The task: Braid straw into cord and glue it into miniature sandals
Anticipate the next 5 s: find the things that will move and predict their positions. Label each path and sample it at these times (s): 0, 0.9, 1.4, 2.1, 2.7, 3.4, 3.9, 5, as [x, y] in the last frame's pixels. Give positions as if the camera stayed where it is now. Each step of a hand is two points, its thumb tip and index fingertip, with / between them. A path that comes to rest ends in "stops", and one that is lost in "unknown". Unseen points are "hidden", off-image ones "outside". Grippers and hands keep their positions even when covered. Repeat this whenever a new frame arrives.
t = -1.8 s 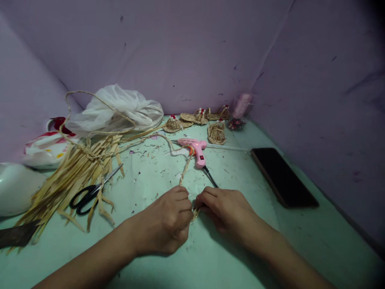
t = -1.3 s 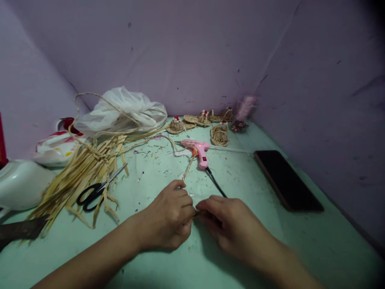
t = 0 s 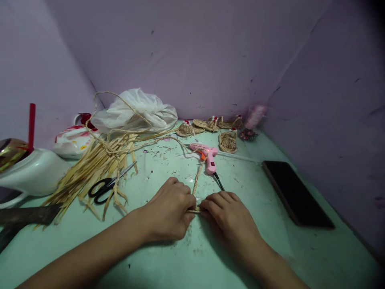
braided straw cord: [197, 210] [177, 205] [197, 210] [197, 212] [197, 214] [201, 205] [200, 204] [203, 213]
left hand: [191, 215]/[190, 216] [98, 145]/[105, 147] [193, 215]/[190, 217] [191, 213]/[191, 220] [192, 217]/[196, 218] [192, 207]/[194, 214] [190, 204]/[194, 201] [195, 212]/[192, 219]
right hand: [206, 209]/[199, 209] [216, 206]/[207, 207] [208, 211]/[199, 213] [207, 213]/[196, 215] [208, 214]/[197, 217] [207, 218]/[205, 195] [213, 210]/[210, 206] [218, 213]/[214, 221]

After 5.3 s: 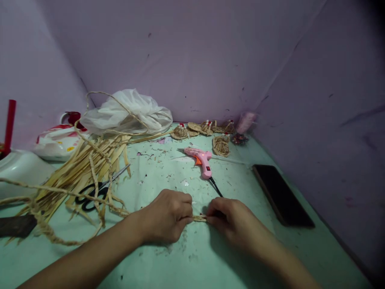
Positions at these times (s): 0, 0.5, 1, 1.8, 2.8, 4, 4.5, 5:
braided straw cord: [199, 218] [197, 217] [198, 216] [198, 207] [196, 207] [200, 195] [182, 189] [174, 176]
left hand: [190, 218]/[186, 224] [191, 219]/[189, 221] [190, 217]/[189, 224] [193, 203]/[192, 214] [189, 208]/[195, 207] [204, 218]/[205, 227] [193, 196]/[192, 200] [180, 185]/[182, 195]
right hand: [213, 219]/[207, 221] [206, 219]/[199, 222] [207, 219]/[200, 220] [207, 213]/[210, 225] [210, 212]/[205, 211] [207, 208]/[207, 211] [214, 205]/[210, 206] [224, 168]/[235, 183]

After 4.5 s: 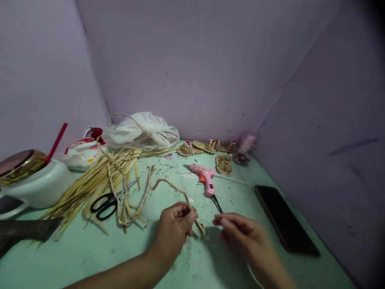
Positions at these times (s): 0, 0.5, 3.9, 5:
braided straw cord: [189, 204] [181, 191] [191, 196] [192, 197]
pink hot glue gun: [206, 175] [206, 175] [237, 216] [240, 216]
left hand: [199, 211]/[198, 216] [188, 200]/[188, 210] [193, 208]/[195, 207] [193, 209]/[194, 209]
right hand: [219, 222]/[215, 223] [227, 186]/[237, 202] [235, 233]/[230, 221] [237, 235]/[230, 221]

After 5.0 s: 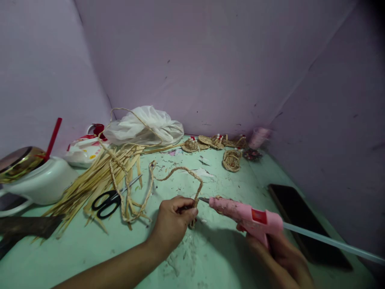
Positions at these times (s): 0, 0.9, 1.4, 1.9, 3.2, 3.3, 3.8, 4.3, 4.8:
braided straw cord: [197, 197] [195, 197] [194, 196] [192, 196] [192, 196] [192, 195] [191, 194] [186, 189] [194, 199]
pink hot glue gun: [251, 219] [246, 220] [245, 221] [243, 222] [243, 224] [243, 224] [242, 227] [242, 219] [215, 167]
left hand: [198, 211]/[199, 210] [196, 206]/[198, 213] [195, 202]/[196, 213] [195, 201]/[196, 214] [194, 200]/[195, 207] [193, 199]/[195, 207] [193, 197]/[193, 205] [189, 193]/[189, 200] [197, 208]/[197, 220]
right hand: [249, 241]/[240, 225] [247, 242]/[240, 227] [247, 245]/[238, 226] [247, 246]/[238, 227] [247, 246]/[234, 224] [246, 247]/[234, 226] [248, 248]/[238, 236] [247, 236]/[241, 232] [215, 172]/[214, 175]

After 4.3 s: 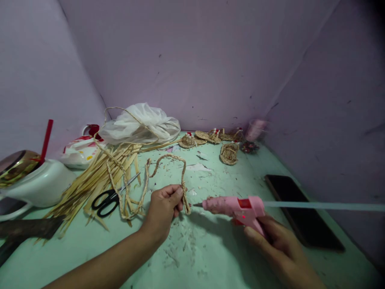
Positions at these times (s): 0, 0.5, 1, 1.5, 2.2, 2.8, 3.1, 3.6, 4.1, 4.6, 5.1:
braided straw cord: [183, 185] [192, 193] [196, 195] [196, 189] [179, 195] [192, 205] [192, 205] [198, 199] stops
pink hot glue gun: [238, 210] [211, 161] [211, 165] stops
left hand: [186, 188]/[187, 195] [194, 202]/[194, 214] [201, 206]/[201, 213] [197, 198]/[199, 213] [170, 185]/[167, 197] [192, 208]/[183, 217] [196, 212]/[184, 219] [201, 204]/[188, 203] [202, 209]/[197, 216] [196, 208]/[191, 214] [201, 206]/[195, 202]
right hand: [244, 226]/[238, 223] [212, 166]/[211, 169] [200, 201]/[193, 199] [197, 189]/[200, 195] [179, 192]/[183, 197] [193, 194]/[192, 199] [194, 194]/[193, 200] [206, 185]/[203, 188] [207, 188]/[203, 189] [203, 185]/[200, 186] [204, 184]/[205, 186]

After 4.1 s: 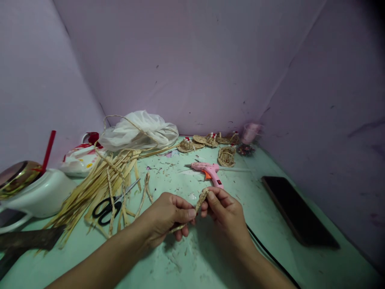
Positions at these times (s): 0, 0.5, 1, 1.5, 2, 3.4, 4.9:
braided straw cord: [199, 203] [197, 202] [197, 202] [195, 220] [203, 232] [199, 230] [202, 235]
left hand: [202, 213]/[197, 220] [196, 212]/[192, 218] [201, 209]/[195, 206] [190, 223]/[186, 235] [199, 235]/[200, 236] [188, 216]/[192, 224] [193, 242]/[192, 245]
right hand: [206, 192]/[203, 193] [202, 189]/[199, 190] [202, 188]/[204, 189] [207, 218]/[199, 210] [216, 232]/[210, 226] [216, 234]/[208, 233] [218, 236]/[208, 231]

